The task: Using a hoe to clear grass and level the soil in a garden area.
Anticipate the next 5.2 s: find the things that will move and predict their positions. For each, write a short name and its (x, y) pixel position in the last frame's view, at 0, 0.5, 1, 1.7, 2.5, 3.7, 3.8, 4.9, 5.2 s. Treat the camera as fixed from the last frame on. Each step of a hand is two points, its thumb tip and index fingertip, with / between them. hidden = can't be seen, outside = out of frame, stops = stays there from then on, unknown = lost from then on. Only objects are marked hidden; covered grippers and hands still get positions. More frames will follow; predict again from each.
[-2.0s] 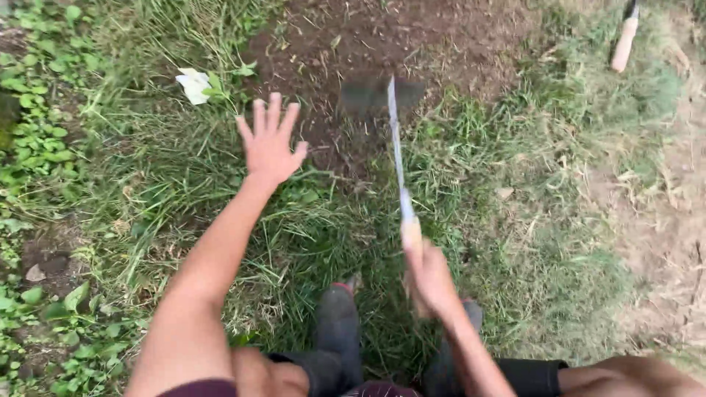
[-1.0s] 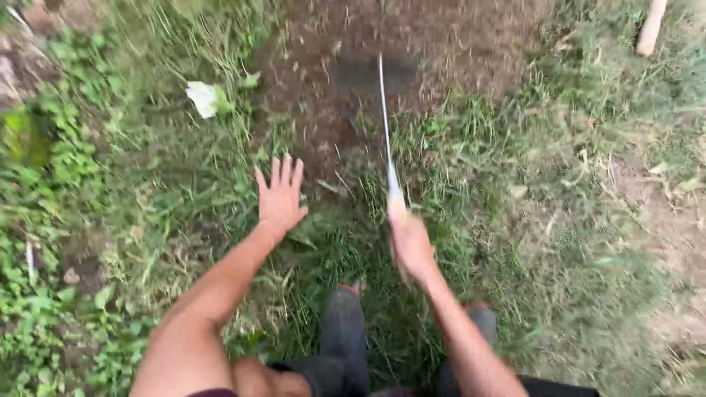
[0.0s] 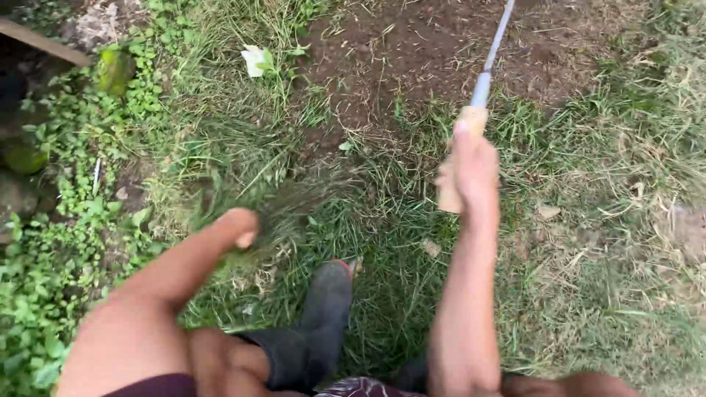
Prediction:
hand hoe with wooden handle: (485, 73) (369, 91) (301, 35) outside (257, 159) (302, 33) (296, 8) outside (311, 105)
bunch of cut grass: (259, 204) (255, 166) (255, 166) (264, 108) (252, 121) (193, 228) (186, 221) stops
crumpled white scrap: (255, 61) (255, 61) (255, 61) (222, 101) hidden (34, 311) (34, 311) hidden hidden
left hand: (237, 246)/(231, 231) (254, 156)/(235, 129) (260, 147)/(246, 122) (216, 131)/(192, 113) (103, 100)/(85, 96) (192, 198)/(189, 195) (206, 145)/(203, 135) (262, 96)/(255, 99) (227, 31)/(215, 35)
right hand: (461, 129)/(451, 142) (359, 140)/(366, 140) (305, 84)/(315, 99) (284, 18)/(291, 46) (271, 210)/(274, 226) (315, 79)/(321, 81) (308, 45)/(319, 47) outside (312, 141)/(321, 149)

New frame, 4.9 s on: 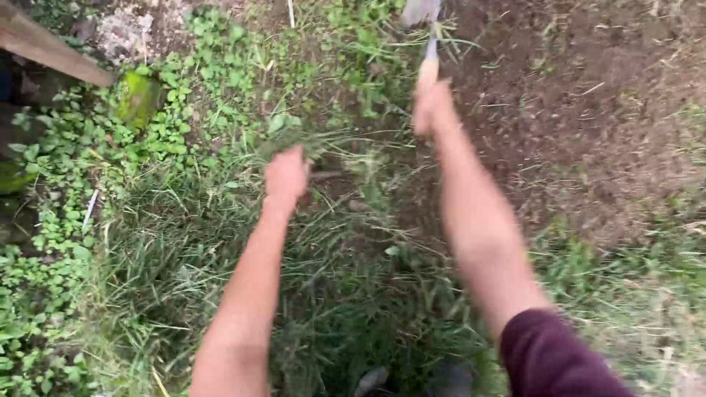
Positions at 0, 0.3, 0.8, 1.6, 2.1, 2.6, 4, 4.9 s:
hand hoe with wooden handle: (432, 47) (373, 215) (378, 128) (405, 95) (441, 73) (410, 116) (371, 130) (453, 171)
flat brown dry leaf: hidden (364, 145) (336, 179) (336, 179) (336, 179) (336, 179) (336, 179) (319, 239)
left hand: (310, 169)/(301, 168) (300, 116)/(284, 115) (302, 122)/(288, 109) (311, 135)/(302, 117) (313, 132)/(303, 120) (312, 134)/(304, 116) (289, 140)/(274, 120) (317, 197)/(330, 184)
right hand: (422, 89)/(420, 92) (368, 259)/(371, 263) (378, 181)/(387, 178) (398, 155)/(403, 155) (422, 143)/(425, 155) (410, 165)/(407, 182) (370, 195)/(373, 207) (439, 224)/(430, 244)

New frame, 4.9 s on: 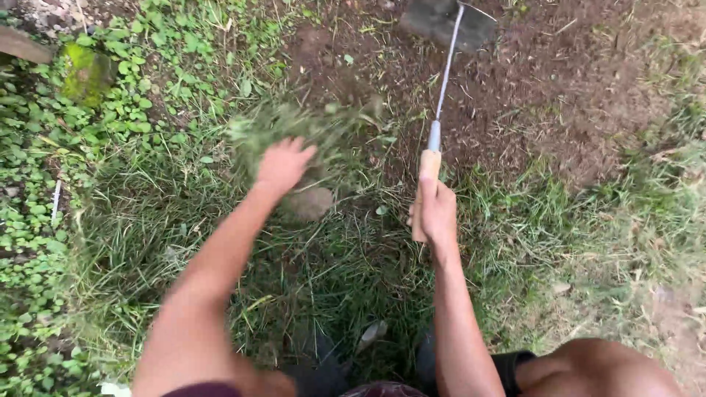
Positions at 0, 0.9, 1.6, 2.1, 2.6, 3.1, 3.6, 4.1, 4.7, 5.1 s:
hand hoe with wooden handle: (437, 119) outside outside outside outside outside outside outside outside outside
flat brown dry leaf: (308, 203) (296, 196) hidden hidden hidden hidden hidden hidden hidden hidden
left hand: (302, 163)/(313, 148) (332, 121)/(332, 74) (348, 103)/(334, 88) outside outside outside outside outside outside outside
right hand: (426, 175)/(419, 196) (395, 40)/(398, 57) outside/(375, 9) outside/(371, 14) outside outside (327, 15)/(336, 28) (334, 33)/(341, 46) outside outside

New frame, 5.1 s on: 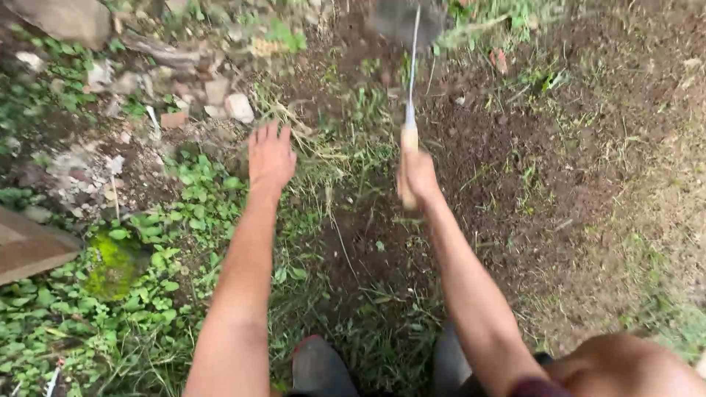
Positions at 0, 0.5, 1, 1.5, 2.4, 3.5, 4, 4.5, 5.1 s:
hand hoe with wooden handle: (410, 106) (416, 161) (411, 167) (371, 282) (329, 138) (341, 239) (381, 210) (370, 191) (366, 241)
left hand: (288, 152)/(284, 124) (338, 170)/(343, 136) (328, 181)/(337, 161) (227, 234)/(223, 224) (296, 219)/(271, 160) (210, 217)/(211, 214) (287, 223)/(281, 197) (269, 215)/(258, 196) (281, 177)/(282, 155)
right hand: (407, 148)/(401, 166) (416, 213)/(408, 223) (408, 208)/(407, 223) (380, 331)/(378, 340) (339, 185)/(342, 202) (357, 295)/(359, 302) (388, 262)/(385, 274) (375, 243)/(378, 253) (369, 295)/(368, 310)

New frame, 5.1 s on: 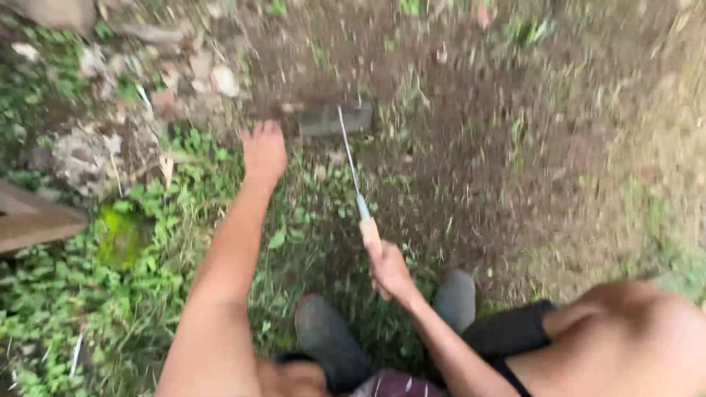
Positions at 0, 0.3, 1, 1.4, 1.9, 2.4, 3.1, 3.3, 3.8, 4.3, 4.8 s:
hand hoe with wooden handle: (360, 196) (367, 174) (496, 59) (537, 83) (516, 115) (465, 241) (449, 254) (459, 199) (397, 255) (424, 232) (478, 274)
left hand: (274, 144)/(274, 123) (263, 137)/(260, 130) (384, 159)/(383, 126) (383, 159)/(380, 127) (381, 159)/(378, 125) (352, 188)/(358, 161) (369, 271)/(361, 249) (354, 263)/(348, 242) (328, 250)/(330, 227) (305, 232)/(309, 208) (346, 241)/(351, 220)
right hand: (365, 246)/(366, 261) (370, 208)/(368, 222) (484, 111)/(476, 121) (526, 110)/(521, 135) (498, 152)/(488, 165) (459, 291)/(458, 297) (440, 300)/(433, 304) (444, 244)/(436, 246) (389, 297)/(387, 307) (413, 272)/(408, 285) (466, 313)/(458, 327)

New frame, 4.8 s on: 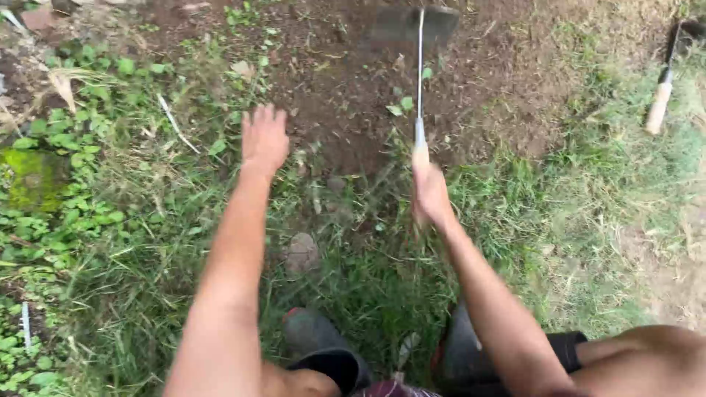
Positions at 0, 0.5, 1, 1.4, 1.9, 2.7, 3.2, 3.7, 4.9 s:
hand hoe with wooden handle: (419, 119) (405, 158) (340, 174) (281, 226) (273, 232) (191, 138) (213, 154) (171, 135) (298, 140)
left hand: (280, 129)/(280, 106) (300, 170)/(302, 141) (222, 173)/(212, 160) (155, 164)/(127, 146) (147, 166)/(112, 146) (92, 176)/(44, 160) (84, 181)/(33, 166) (88, 176)/(39, 162) (234, 150)/(207, 116)
right hand: (417, 163)/(414, 185) (399, 207)/(397, 224) (351, 225)/(356, 244) (293, 262)/(299, 262) (295, 265)/(300, 262) (229, 194)/(236, 200) (248, 200)/(253, 196) (225, 181)/(202, 167) (323, 186)/(327, 201)

